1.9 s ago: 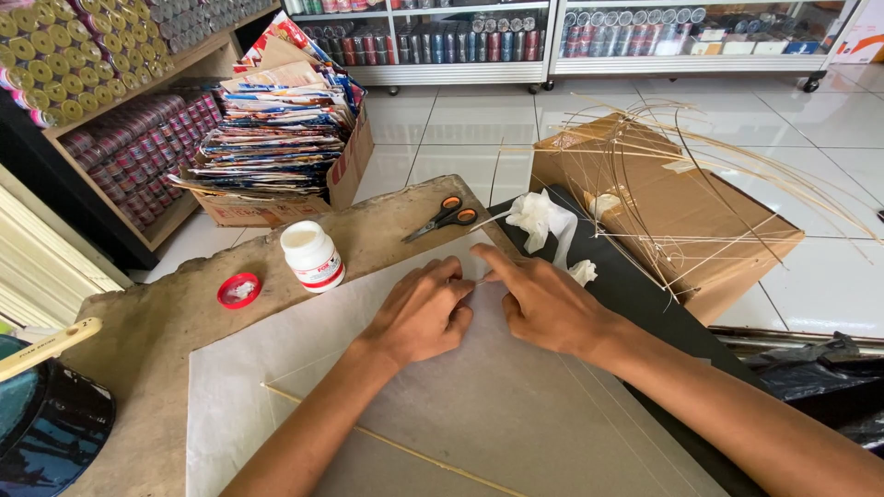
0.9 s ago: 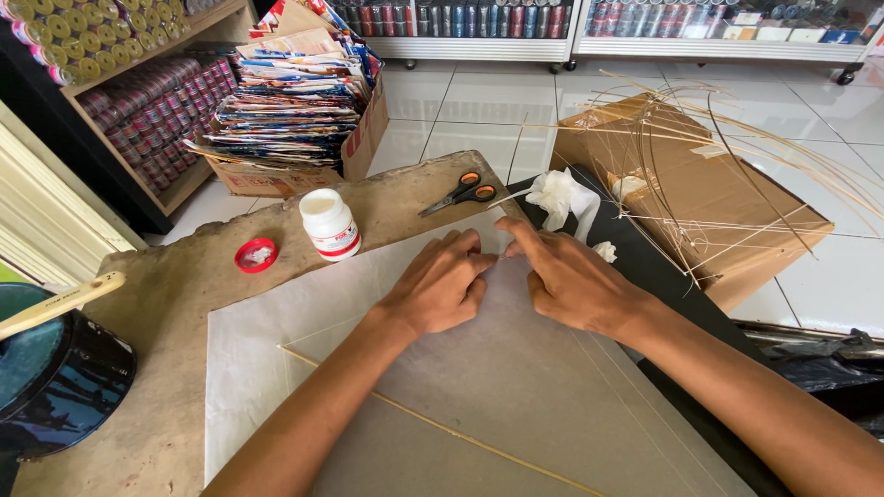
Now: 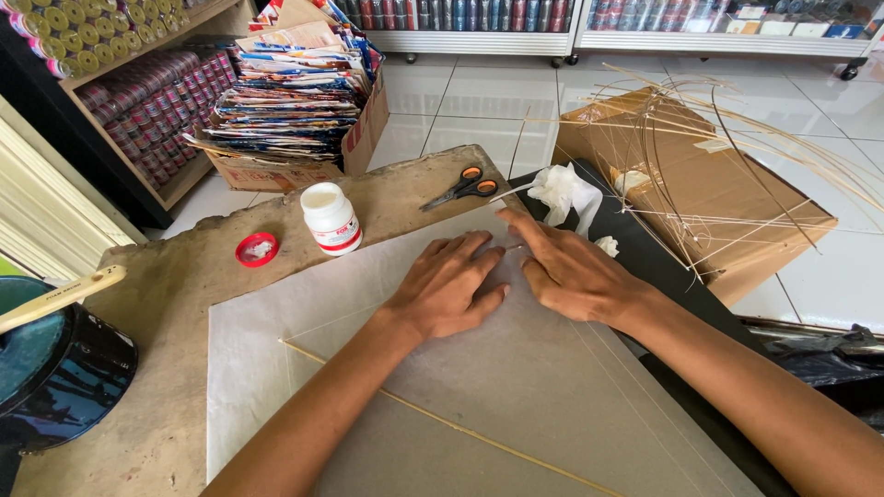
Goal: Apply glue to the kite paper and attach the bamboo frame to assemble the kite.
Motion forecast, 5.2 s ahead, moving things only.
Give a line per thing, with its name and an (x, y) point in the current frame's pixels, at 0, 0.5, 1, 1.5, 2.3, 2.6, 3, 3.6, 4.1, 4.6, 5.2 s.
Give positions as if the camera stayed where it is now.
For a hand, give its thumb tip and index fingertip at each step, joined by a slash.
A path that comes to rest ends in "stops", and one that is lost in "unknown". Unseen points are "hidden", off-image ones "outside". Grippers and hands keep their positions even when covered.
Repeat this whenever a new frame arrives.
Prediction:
left hand: (507, 289)/(502, 257) (517, 305)/(506, 252) (517, 308)/(505, 259) (520, 310)/(506, 263) (510, 303)/(501, 266) (507, 304)/(500, 268) (506, 296)/(505, 262) (493, 303)/(502, 248) (494, 345)/(483, 262) (493, 345)/(477, 265) (407, 327)/(400, 344)
right hand: (537, 264)/(497, 217) (532, 257)/(492, 211) (530, 251)/(497, 205) (532, 257)/(499, 209) (533, 252)/(493, 202) (530, 254)/(495, 203) (531, 254)/(495, 204) (527, 269)/(492, 220) (515, 266)/(487, 231) (517, 267)/(487, 237) (505, 292)/(501, 279)

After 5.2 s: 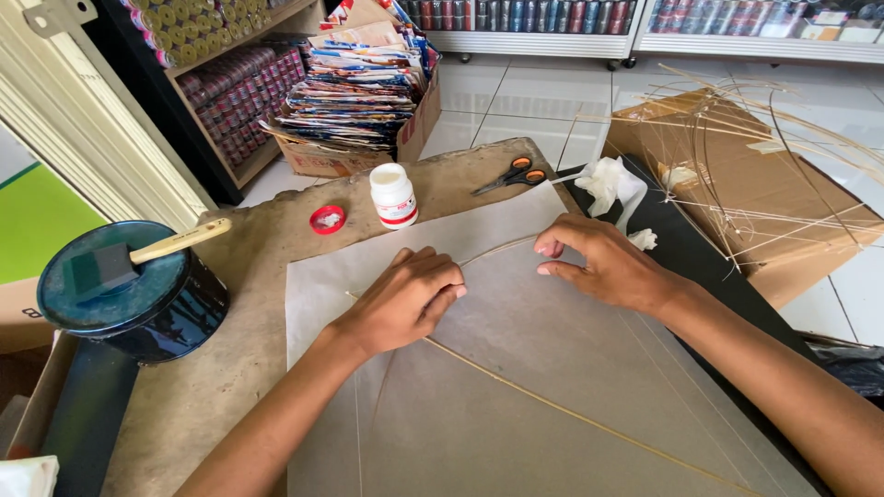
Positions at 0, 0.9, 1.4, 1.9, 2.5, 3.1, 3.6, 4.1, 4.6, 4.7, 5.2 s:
bamboo kite frame with string: (518, 387) (518, 387) (518, 387) (518, 387) (518, 387) (518, 387) (518, 387) (518, 387) (518, 387) (518, 387) (495, 371)
left hand: (455, 289)/(448, 303) (400, 394)/(382, 391) (389, 404)/(380, 400) (403, 253)/(383, 235) (403, 211)/(360, 169) (398, 213)/(356, 176) (399, 215)/(359, 175) (400, 314)/(398, 299) (377, 458)/(373, 435) (373, 431)/(375, 424) (378, 391)/(373, 390)
right hand: (544, 269)/(541, 256) (529, 283)/(518, 263) (498, 318)/(480, 294) (410, 221)/(397, 165) (425, 225)/(393, 174) (433, 232)/(400, 196) (434, 226)/(419, 198) (447, 307)/(438, 282) (443, 396)/(424, 370) (446, 384)/(431, 359) (468, 228)/(453, 209)

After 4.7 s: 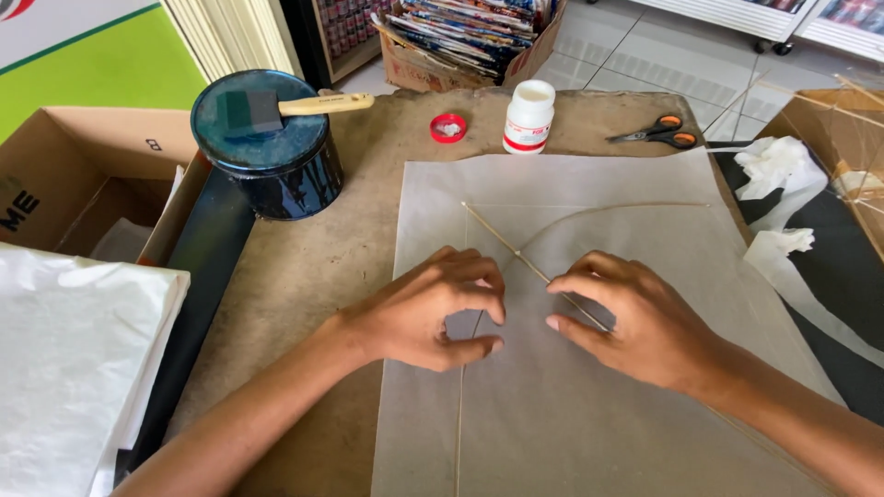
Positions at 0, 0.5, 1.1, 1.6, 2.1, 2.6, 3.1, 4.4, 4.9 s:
translucent white kite paper sheet: (594, 320) (594, 323) (574, 319) (569, 331) (577, 327) (584, 326) (590, 317) (575, 319) (577, 320)
bamboo kite frame with string: (594, 320) (593, 324) (571, 322) (567, 335) (578, 328) (584, 328) (588, 320) (572, 323) (575, 327)
left hand: (490, 341)/(497, 334) (491, 307)/(490, 304) (478, 292)/(481, 291) (489, 283)/(497, 277) (498, 264)/(507, 259) (510, 250)/(519, 244) (506, 246)/(514, 241) (513, 227)/(533, 229) (536, 227)/(554, 227)
right hand: (557, 321)/(547, 293) (599, 175)/(588, 151) (610, 169)/(597, 152) (662, 190)/(644, 163) (693, 196)/(686, 171) (710, 211)/(723, 199) (586, 217)/(576, 193) (611, 202)/(603, 176) (605, 211)/(596, 190)

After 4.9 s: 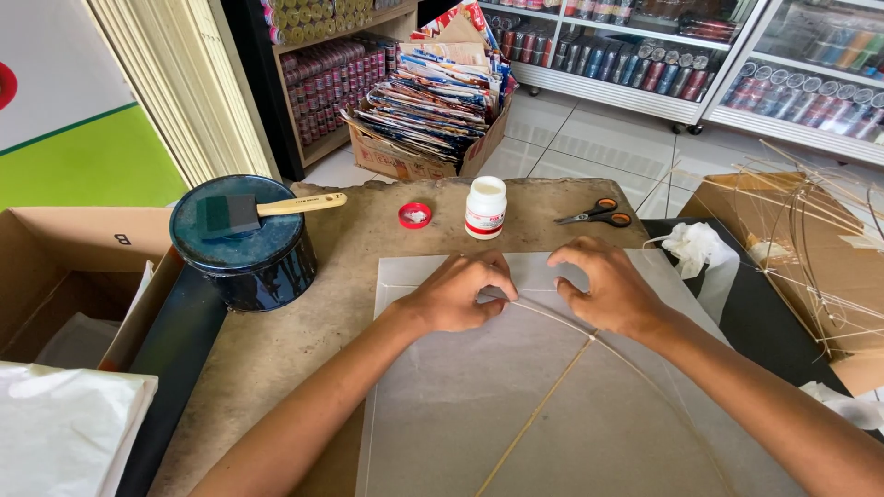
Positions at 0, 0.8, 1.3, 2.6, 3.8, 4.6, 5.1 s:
bamboo kite frame with string: (547, 396) (560, 373) (558, 374) (547, 394) stops
left hand: (500, 305)/(516, 304) (382, 283)/(395, 277) (380, 288)/(390, 288) (379, 292)/(388, 286) (360, 310)/(391, 273) stops
right hand: (560, 286)/(550, 267) (448, 294)/(441, 281) (432, 290)/(419, 281) (416, 294)/(404, 288) (419, 315)/(399, 282) (424, 321)/(408, 269) (422, 336)/(410, 276)

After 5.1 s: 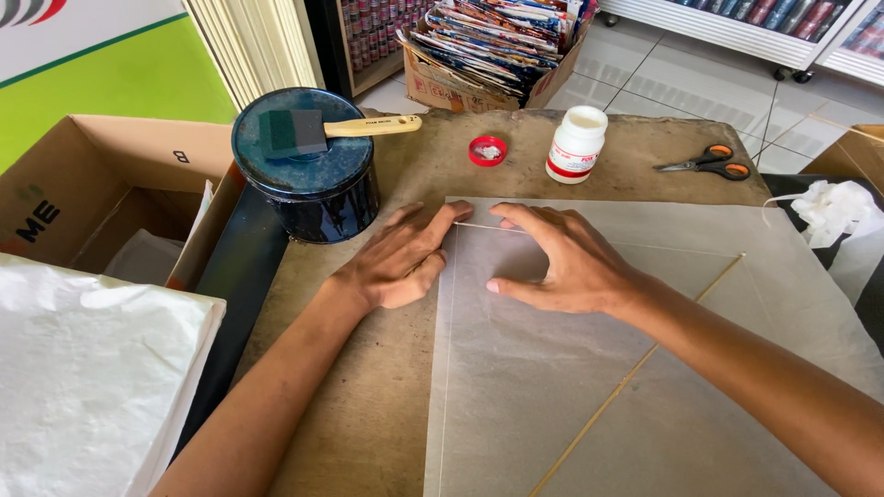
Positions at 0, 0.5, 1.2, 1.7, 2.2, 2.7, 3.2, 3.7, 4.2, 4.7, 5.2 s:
left hand: (433, 258)/(472, 216) (433, 258)/(472, 213) (454, 259)/(488, 220) (502, 304)/(529, 271) (578, 361)/(572, 233) (561, 379)/(560, 235) (544, 342)/(530, 217) (527, 313)/(520, 221) (524, 309)/(516, 219) (521, 303)/(516, 217) (515, 296)/(512, 219)
right hand: (498, 288)/(488, 219) (511, 351)/(491, 220) (523, 366)/(499, 228) (585, 411)/(560, 287) (606, 439)/(584, 328) (592, 439)/(561, 318) (584, 437)/(549, 314) (579, 437)/(542, 285) stops

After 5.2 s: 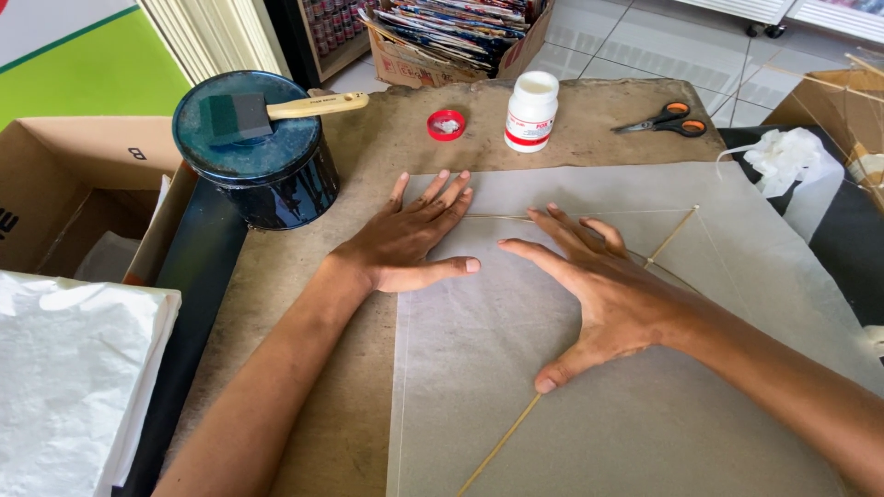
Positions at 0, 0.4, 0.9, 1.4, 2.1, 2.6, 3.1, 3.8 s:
left hand: (476, 266)/(471, 190) (473, 264)/(469, 191) (464, 267)/(461, 192) (452, 269)/(449, 190) (452, 268)/(447, 192) (448, 263)/(443, 187) (433, 261)/(441, 195) (432, 262)/(445, 191)
right hand: (542, 399)/(500, 247) (544, 397)/(499, 248) (544, 399)/(499, 249) (543, 399)/(499, 247) (543, 399)/(468, 257) stops

